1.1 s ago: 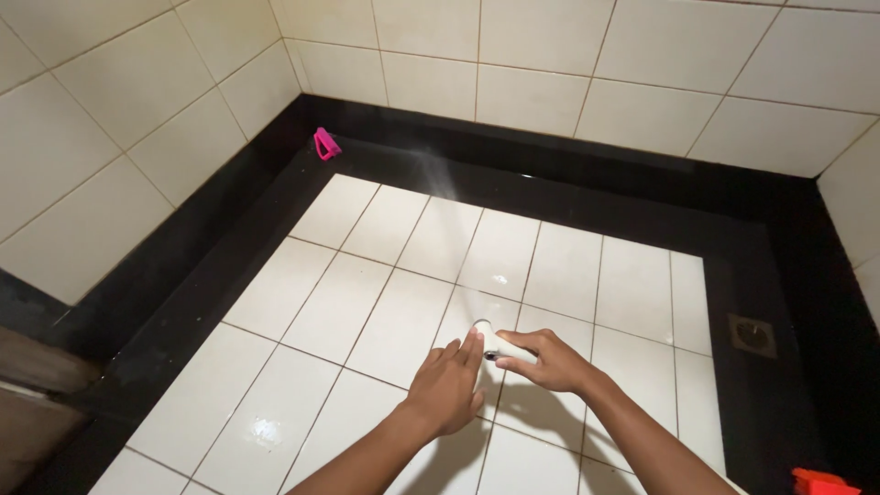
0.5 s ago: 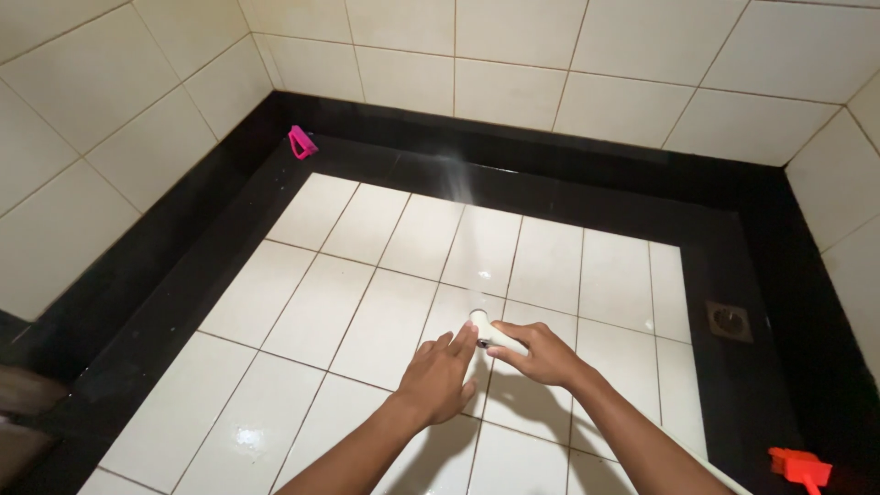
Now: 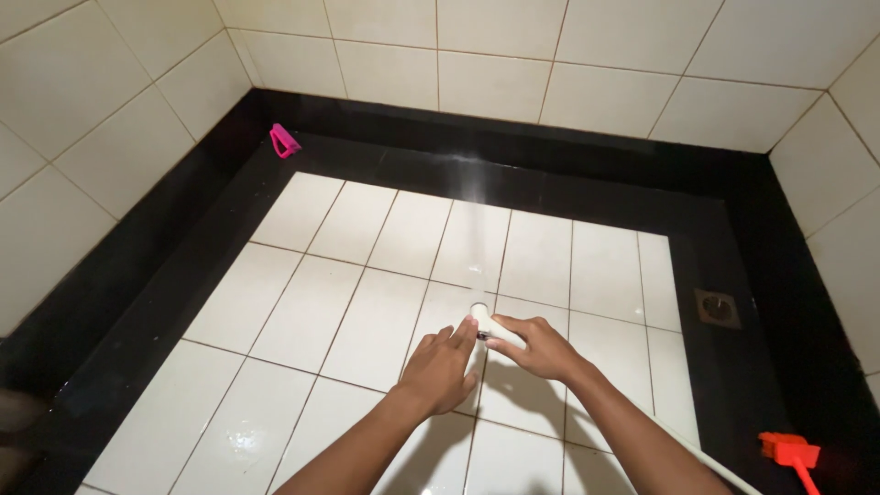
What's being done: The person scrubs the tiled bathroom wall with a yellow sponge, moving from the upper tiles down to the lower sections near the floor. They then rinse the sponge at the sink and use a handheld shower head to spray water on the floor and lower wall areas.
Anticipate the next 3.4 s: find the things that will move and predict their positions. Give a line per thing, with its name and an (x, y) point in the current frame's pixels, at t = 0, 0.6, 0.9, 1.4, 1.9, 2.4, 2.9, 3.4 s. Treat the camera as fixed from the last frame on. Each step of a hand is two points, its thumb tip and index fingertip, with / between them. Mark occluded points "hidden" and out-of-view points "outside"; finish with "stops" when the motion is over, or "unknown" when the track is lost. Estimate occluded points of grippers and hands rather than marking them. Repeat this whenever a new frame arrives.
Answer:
white handheld shower sprayer with hose: (494, 327) (494, 330) (497, 330) (491, 335) (490, 337) (494, 337) (497, 330) (513, 327)
left hand: (473, 375)/(469, 322) (473, 378)/(470, 324) (474, 379)/(472, 324) (470, 388)/(468, 331) (467, 392)/(469, 333) (469, 388)/(470, 332) (471, 379)/(472, 324) (480, 370)/(488, 317)
right hand: (488, 344)/(488, 317) (490, 347)/(491, 321) (492, 348)/(491, 320) (490, 353)/(487, 324) (489, 353)/(484, 324) (488, 355)/(489, 325) (489, 347)/(497, 321) (501, 341)/(513, 319)

